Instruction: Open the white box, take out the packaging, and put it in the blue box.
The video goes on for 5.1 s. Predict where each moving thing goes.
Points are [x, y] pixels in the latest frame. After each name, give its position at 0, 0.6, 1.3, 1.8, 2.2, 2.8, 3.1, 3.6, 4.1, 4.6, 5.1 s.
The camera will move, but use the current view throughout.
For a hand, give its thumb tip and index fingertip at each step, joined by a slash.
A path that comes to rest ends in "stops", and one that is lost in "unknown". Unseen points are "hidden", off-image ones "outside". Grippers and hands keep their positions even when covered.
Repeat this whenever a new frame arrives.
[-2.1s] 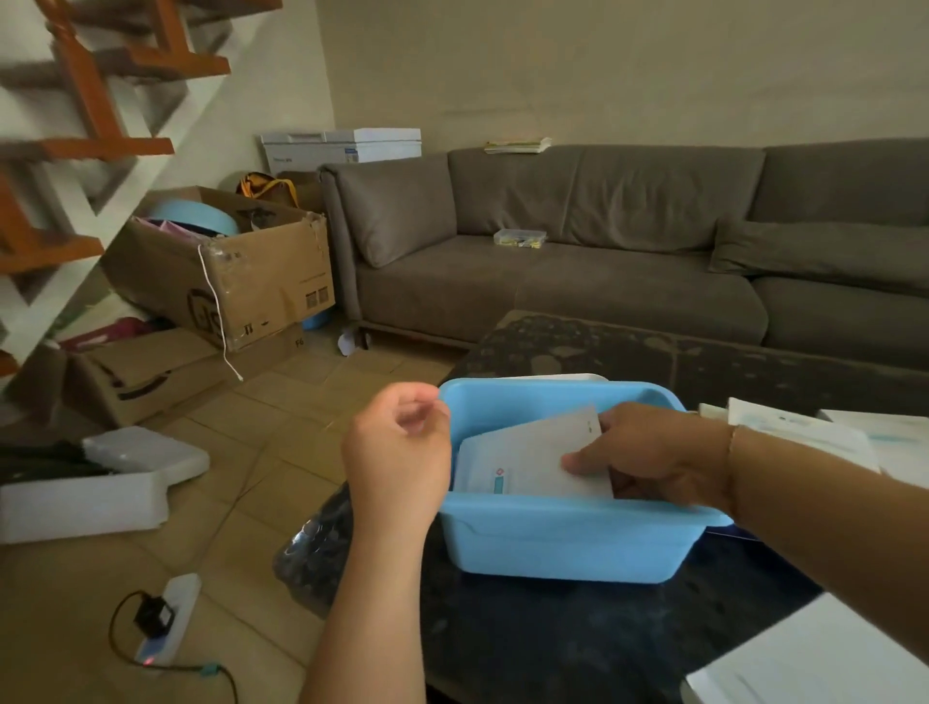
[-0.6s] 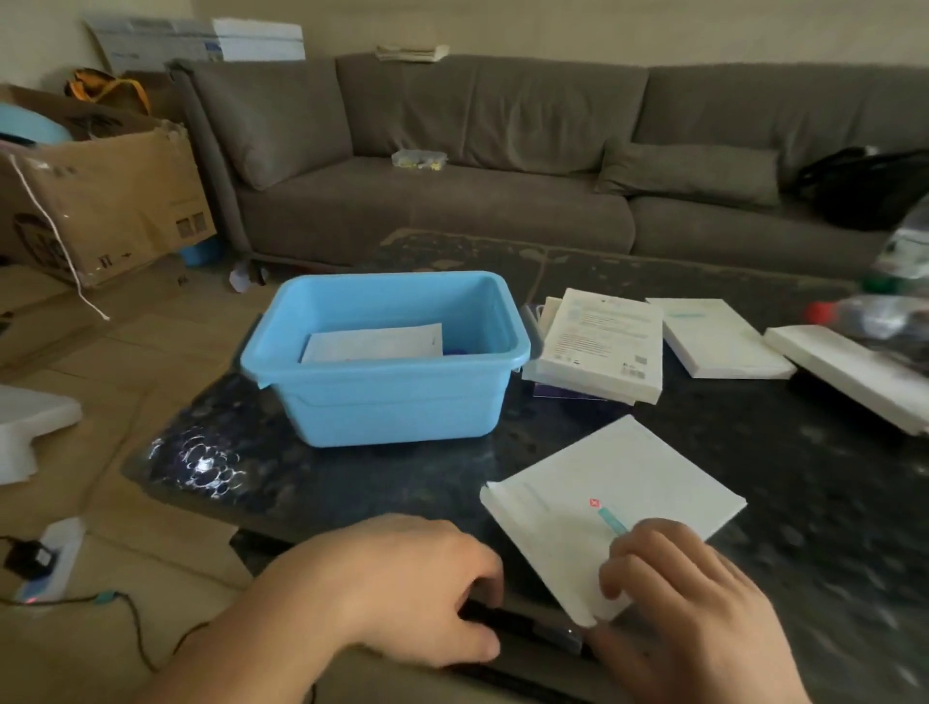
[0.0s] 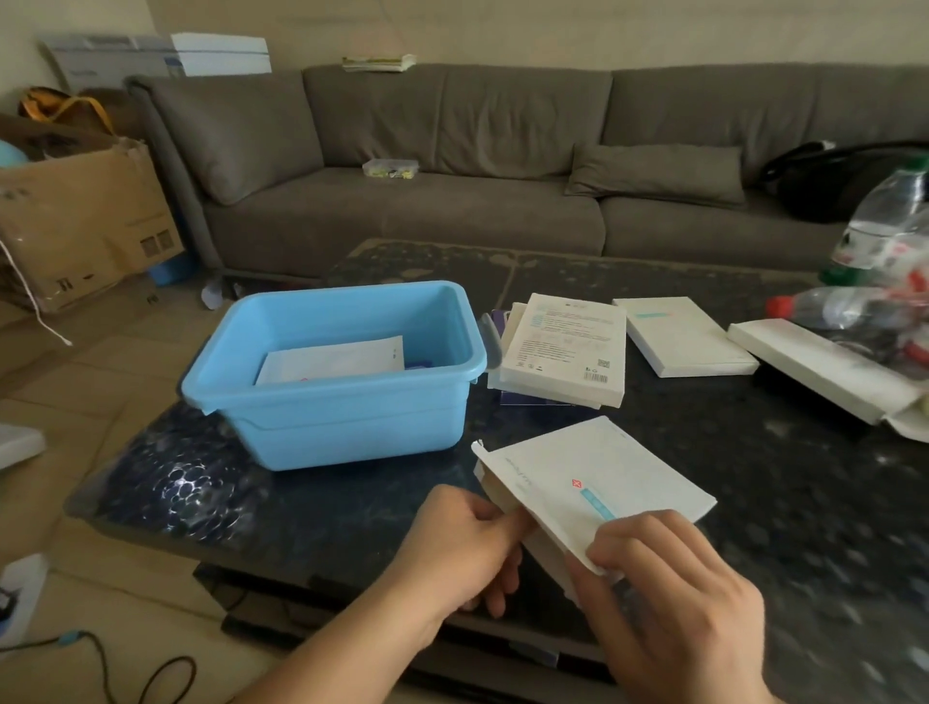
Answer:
white carton with teal stripe: [595, 496] [598, 486] [593, 491] [587, 507] [447, 489] stops
white sachet with teal label: hidden hidden [535, 553] [446, 554] [380, 545] [315, 419] [273, 343] [317, 346] [302, 361] [309, 365] [321, 372]
left hand: [534, 498]/[520, 562] [549, 491]/[518, 484] [529, 538]/[552, 503] [396, 567]/[415, 480] [280, 548]/[341, 494] [278, 387]/[308, 410] [212, 360]/[251, 387] [106, 318]/[117, 339] [156, 328]/[155, 325] [231, 360]/[204, 330] [266, 421]/[220, 331]
right hand: [579, 549]/[589, 563] [570, 533]/[584, 552] [573, 539]/[586, 556] [565, 586]/[582, 598] [471, 633]/[464, 507] [361, 439]/[351, 408] [370, 361]/[353, 344] [364, 338]/[363, 343] [375, 353]/[396, 356] [361, 344]/[398, 339] [269, 369]/[317, 376]

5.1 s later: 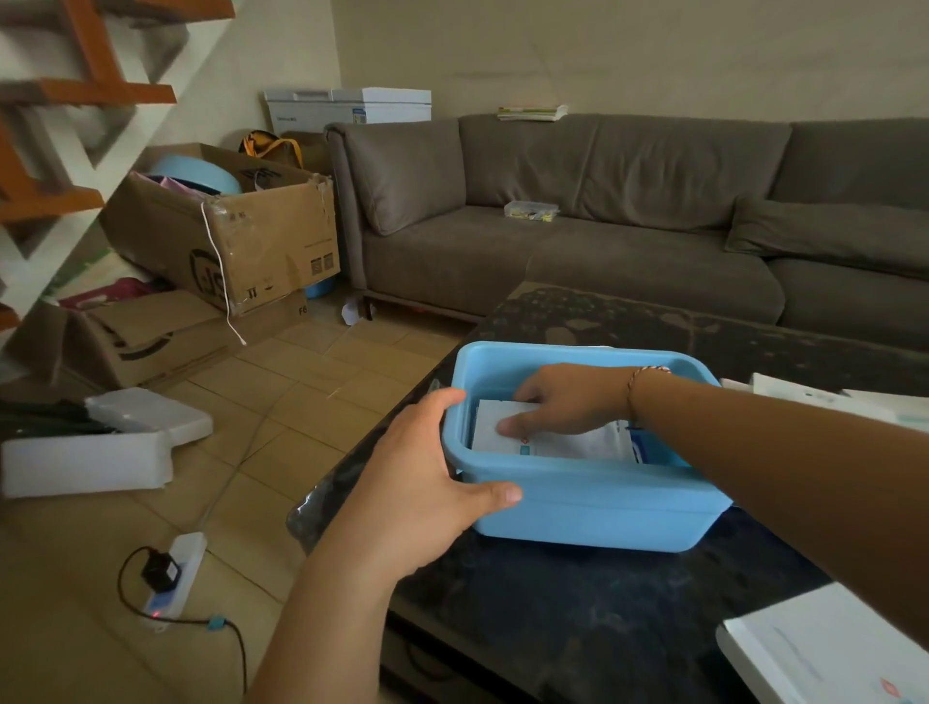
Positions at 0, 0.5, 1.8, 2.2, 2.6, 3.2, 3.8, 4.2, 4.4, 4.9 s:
white carton with teal stripe: [835, 656] [835, 656] [835, 656] [835, 656] [835, 656] outside outside outside outside outside
white sachet with teal label: [552, 440] [548, 443] [528, 431] [547, 434] [566, 433] stops
left hand: [520, 495]/[470, 384] [524, 487]/[469, 379] [518, 484]/[473, 384] [524, 440]/[461, 367] [673, 488]/[654, 504] outside [898, 649]/[927, 651] [924, 703]/outside outside/[861, 700] outside
right hand: [490, 425]/[524, 435] [487, 418]/[522, 435] [532, 440]/[581, 441] [564, 412]/[613, 403] outside outside outside outside outside outside

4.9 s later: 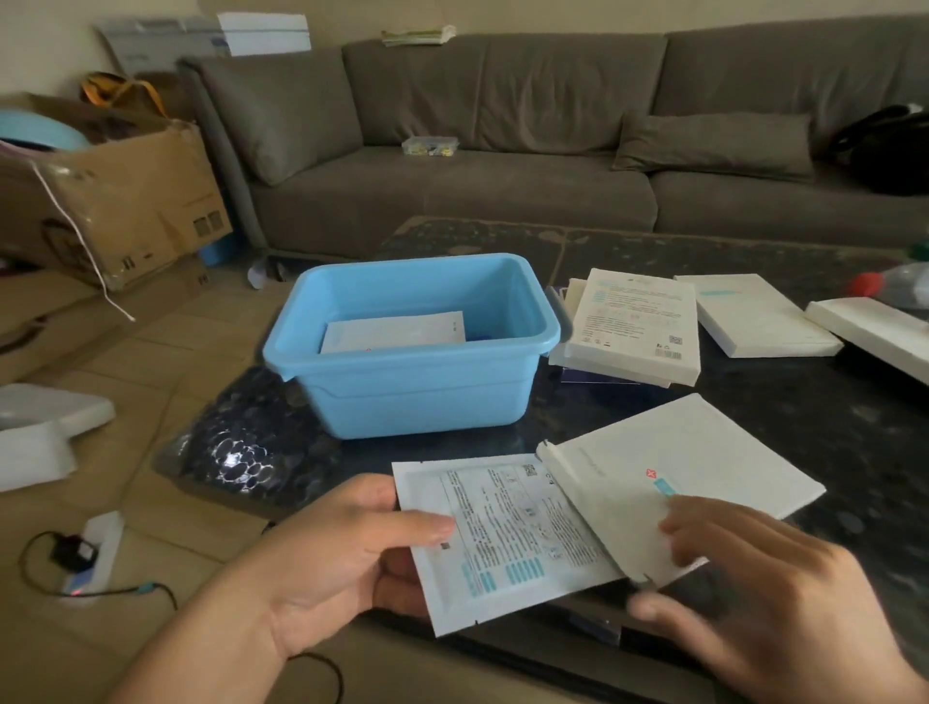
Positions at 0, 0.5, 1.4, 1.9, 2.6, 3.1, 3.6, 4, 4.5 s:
white carton with teal stripe: [679, 479] [615, 468] [615, 468] [615, 468] [615, 468] [675, 477] [715, 427] [709, 435] [705, 462]
white sachet with teal label: [501, 537] [440, 352] [389, 316] [388, 333] [395, 327] stops
left hand: [470, 537]/[492, 514] [261, 312]/[368, 414] [253, 282]/[248, 268] [247, 274]/[249, 270] [295, 258]/[309, 265] [527, 544]/[533, 559] [700, 517]/[731, 464] [693, 501]/[730, 481] [549, 519]/[568, 522]
right hand: [631, 582]/[677, 564] [524, 355]/[505, 335] [429, 296]/[436, 304] [441, 314]/[462, 317] [545, 438]/[602, 442] [634, 563]/[658, 577] [781, 458]/[772, 485] [777, 469]/[757, 498] [722, 523]/[720, 546]

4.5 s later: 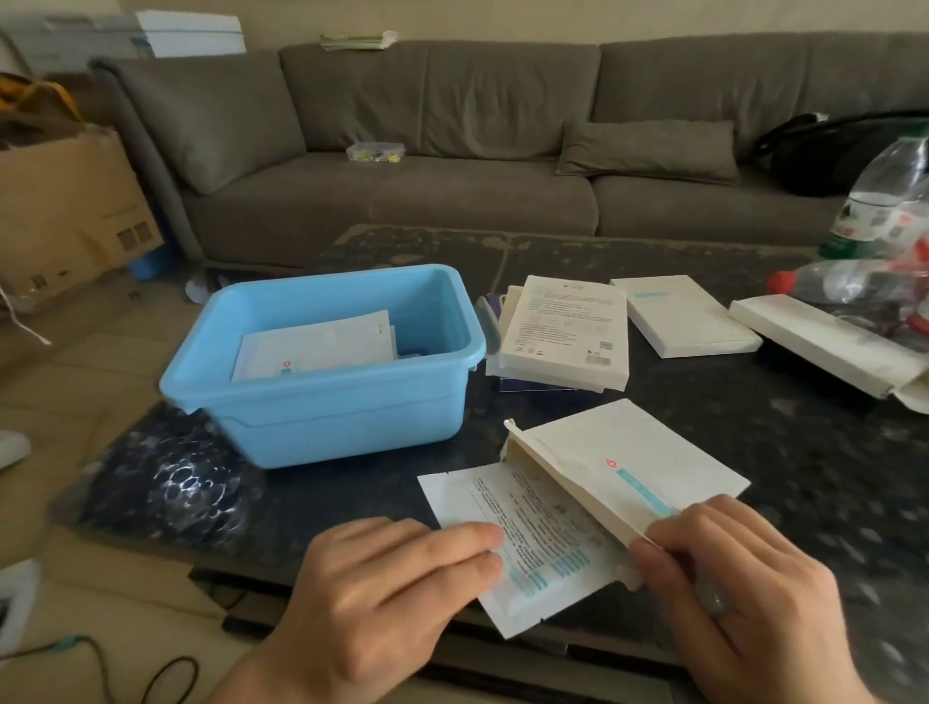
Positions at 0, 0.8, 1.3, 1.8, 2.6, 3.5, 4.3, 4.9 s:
white carton with teal stripe: [627, 472] [567, 494] [567, 494] [567, 494] [567, 494] [567, 494] [660, 462] [684, 435]
white sachet with teal label: [525, 540] [344, 379] [328, 319] [317, 350] [320, 355] [310, 354] stops
left hand: [473, 545]/[489, 548] [233, 329]/[212, 319] [161, 309]/[140, 283] [181, 305]/[172, 284] [197, 302]/[195, 285] [246, 320]/[257, 311] [549, 508]/[584, 490] [672, 538]/[712, 477]
right hand: [639, 537]/[641, 558] [402, 404]/[405, 368] [362, 298]/[366, 296] [340, 338]/[378, 334] [319, 340]/[328, 320] [304, 284]/[308, 268] [554, 519]/[616, 545] [751, 443]/[762, 516]

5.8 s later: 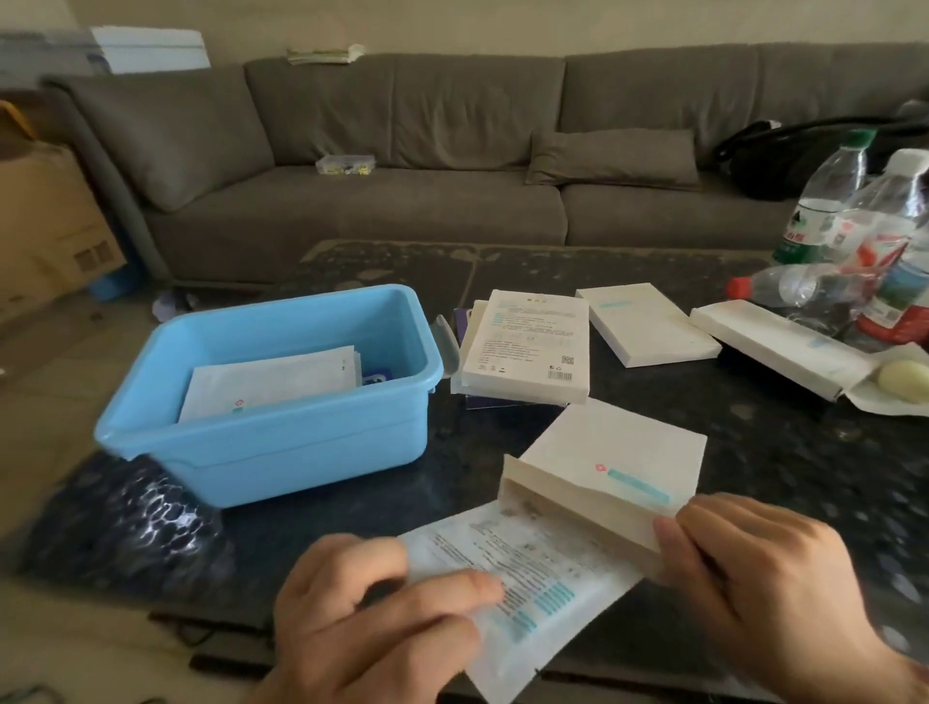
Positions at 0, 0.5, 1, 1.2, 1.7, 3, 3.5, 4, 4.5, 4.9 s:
white carton with teal stripe: [613, 476] [570, 496] [570, 496] [570, 496] [570, 496] [570, 496] [606, 488] [604, 475] [612, 479] [609, 485]
white sachet with teal label: [515, 581] [351, 455] [280, 332] [272, 356] [259, 385] stops
left hand: [465, 597]/[461, 628] [247, 395]/[248, 366] [46, 368]/[75, 379] outside/[5, 380] [0, 370]/[1, 367] outside [400, 414]/[409, 405] [555, 412]/[529, 391] [553, 397]/[519, 366] [564, 393]/[562, 391]
right hand: [660, 509]/[690, 565] [429, 461]/[435, 391] [322, 323]/[322, 307] [297, 338]/[304, 333] [293, 344]/[322, 342] [317, 384]/[315, 356] [594, 542]/[566, 513] [732, 441]/[698, 415] [768, 406]/[746, 403] [734, 425]/[734, 442]

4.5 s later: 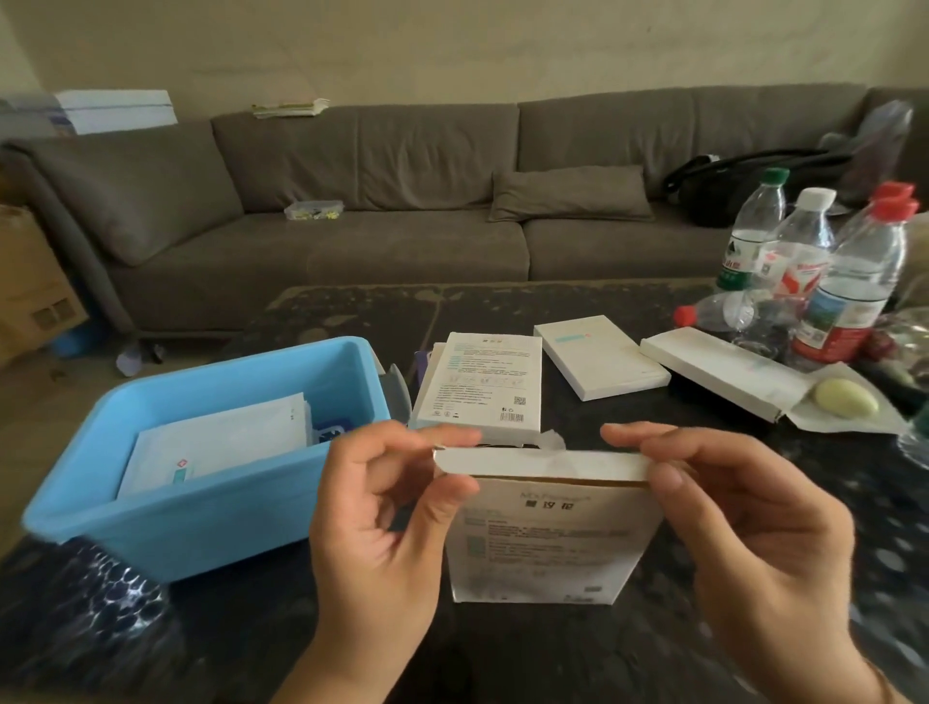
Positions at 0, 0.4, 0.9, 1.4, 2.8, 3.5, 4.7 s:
white carton with teal stripe: [546, 528] [546, 533] [544, 542] [521, 512] [526, 524] [516, 509] [514, 493]
left hand: [464, 461]/[434, 431] [475, 457]/[483, 449] [501, 483]/[487, 475] [478, 451]/[458, 444] [489, 448]/[469, 440] [478, 427]/[460, 426] [513, 463]/[453, 402]
right hand: [666, 454]/[648, 452] [646, 470]/[643, 490] [541, 471]/[543, 475] [546, 491]/[555, 504] [510, 451]/[521, 430] [536, 455]/[547, 439] [570, 505]/[606, 479]

